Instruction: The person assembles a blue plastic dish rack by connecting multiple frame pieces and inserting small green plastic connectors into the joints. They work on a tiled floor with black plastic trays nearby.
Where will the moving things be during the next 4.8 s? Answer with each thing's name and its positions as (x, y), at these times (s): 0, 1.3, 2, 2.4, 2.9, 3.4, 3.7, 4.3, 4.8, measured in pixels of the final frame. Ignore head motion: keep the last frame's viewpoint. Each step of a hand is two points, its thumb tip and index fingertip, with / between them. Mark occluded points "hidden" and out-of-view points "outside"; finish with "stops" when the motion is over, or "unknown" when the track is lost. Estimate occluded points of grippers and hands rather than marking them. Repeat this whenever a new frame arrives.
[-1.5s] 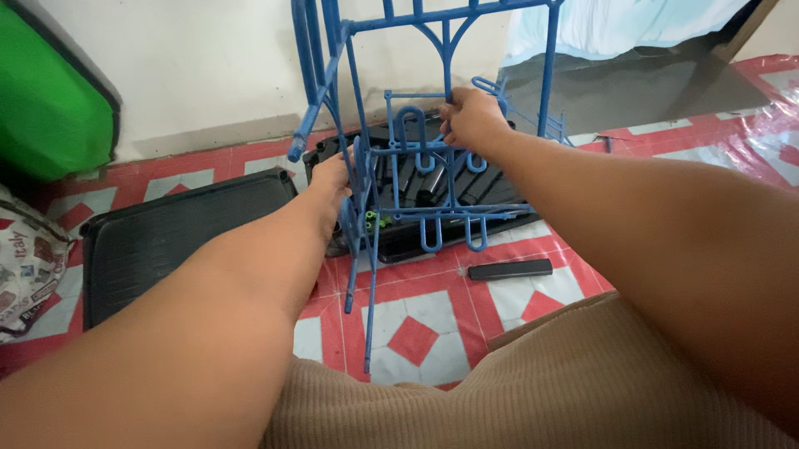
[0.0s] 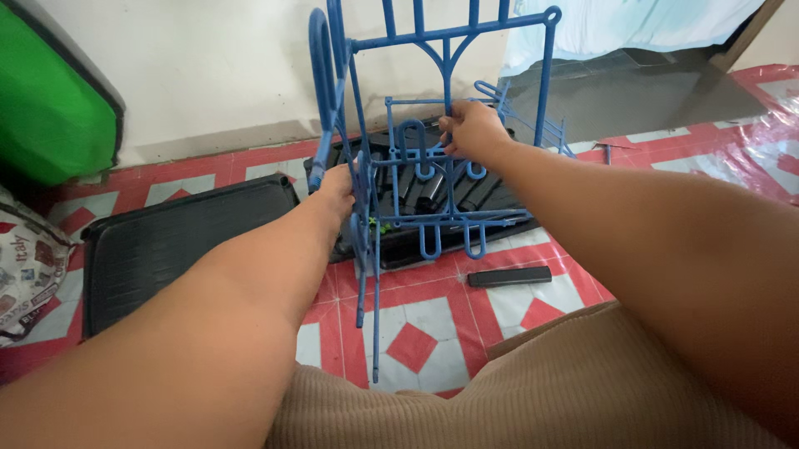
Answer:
large blue rack frame with green connector: (397, 125) (394, 123) (387, 113) (388, 113) (389, 114) (383, 116) (384, 117) (384, 102) (382, 101)
left hand: (361, 158)/(365, 165) (352, 164)/(362, 160) (354, 153)/(355, 157) (349, 156)/(357, 152) (360, 149)/(362, 164) (368, 153)/(371, 166) (369, 153)/(372, 166) (350, 140)/(354, 153) (349, 127)/(355, 127)
right hand: (443, 121)/(442, 125) (440, 117)/(438, 124) (440, 103)/(438, 112) (444, 101)/(442, 112) (443, 100)/(442, 111) (439, 104)/(437, 113) (439, 106)/(438, 118) (446, 90)/(445, 102) (454, 79)/(452, 94)

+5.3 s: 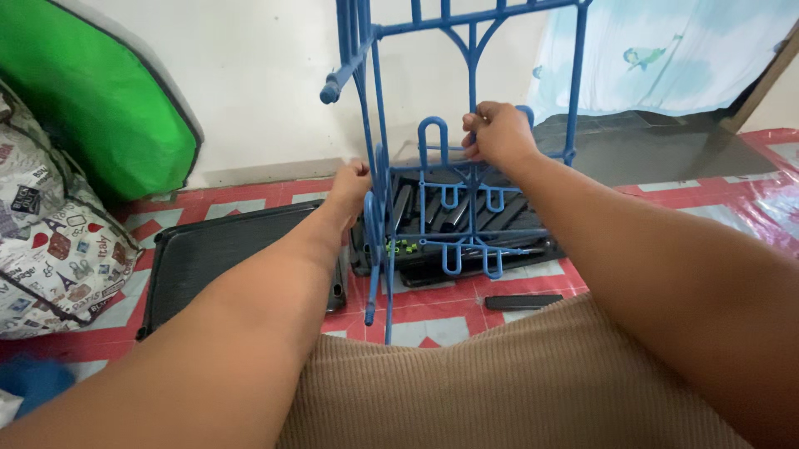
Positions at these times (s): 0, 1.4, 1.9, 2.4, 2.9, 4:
large blue rack frame with green connector: (409, 127) (418, 146) stops
left hand: (380, 170)/(381, 173) (395, 193)/(397, 191) (397, 185)/(402, 202) (399, 194)/(402, 204) (393, 183)/(401, 198) (385, 174)/(392, 186)
right hand: (467, 117)/(466, 130) (471, 137)/(470, 150) stops

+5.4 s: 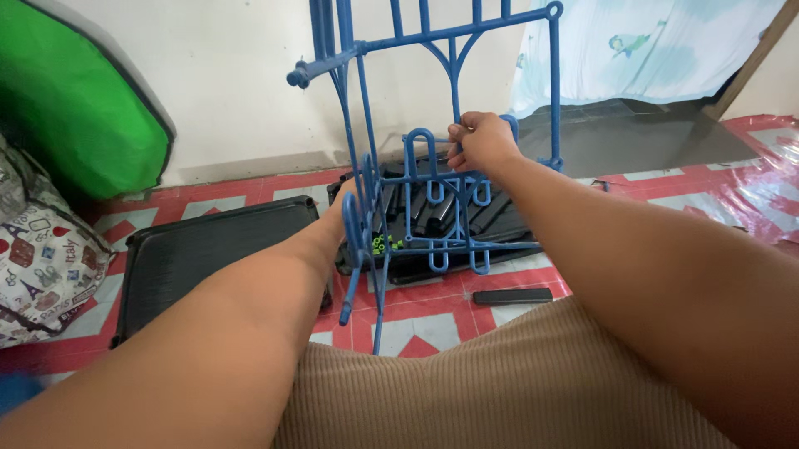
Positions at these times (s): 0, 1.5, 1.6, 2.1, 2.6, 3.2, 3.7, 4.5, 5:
large blue rack frame with green connector: (395, 137) (400, 136) (397, 137) (395, 139) (384, 144) (358, 149) (350, 152) (342, 150) (340, 145)
left hand: (371, 172)/(383, 189) (372, 154)/(380, 176) (375, 152)/(382, 174) (381, 169)/(384, 167) (376, 149)/(380, 162) (344, 157)/(349, 171) (334, 151)/(339, 164) (327, 147)/(332, 159) (323, 140)/(329, 152)
right hand: (453, 127)/(451, 140) (457, 124)/(456, 135) (455, 125)/(454, 137) (453, 128)/(451, 142) (443, 131)/(443, 143) (426, 156)/(420, 155) (424, 199)/(421, 202) (434, 235)/(429, 233) (423, 225)/(419, 226)

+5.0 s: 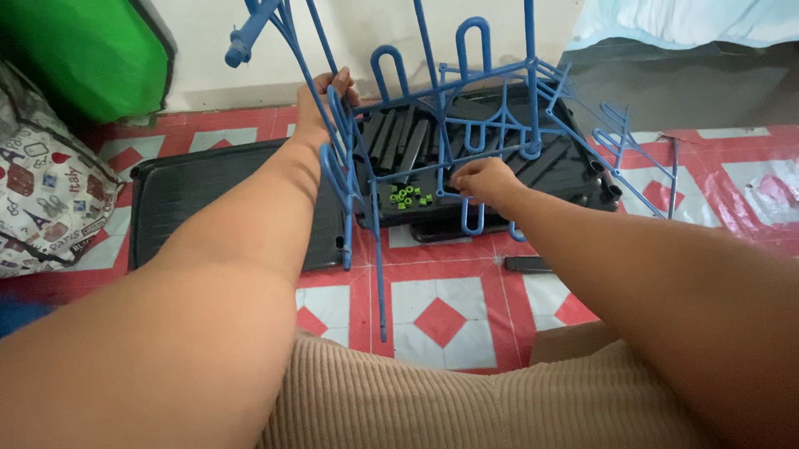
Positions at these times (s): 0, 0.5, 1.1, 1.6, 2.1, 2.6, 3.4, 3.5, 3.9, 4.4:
large blue rack frame with green connector: (367, 75) (369, 79) (368, 83) (361, 72) (341, 82) (330, 89) (327, 91) (325, 92) (324, 80) (317, 81)
blue rack frame section with loops: (502, 142) (500, 143) (500, 142) (512, 140) (510, 144) (521, 136) (509, 141) (509, 138) (494, 135) (521, 118)
left hand: (347, 67)/(354, 84) (347, 70)/(354, 86) (349, 83)/(355, 100) (336, 70)/(344, 84) (291, 60)/(298, 74) (271, 75)/(279, 78) (271, 78)/(277, 91) (271, 79)/(277, 88) (268, 92)/(274, 108) (258, 96)/(266, 112)
right hand: (460, 181)/(454, 182) (486, 207)/(485, 204) (482, 210)/(478, 213) (496, 212)/(491, 208) (513, 199)/(507, 194) (518, 159)/(515, 162) (502, 170)/(504, 179) (505, 164)/(506, 174) (516, 130)/(517, 140) (576, 74)/(574, 90)

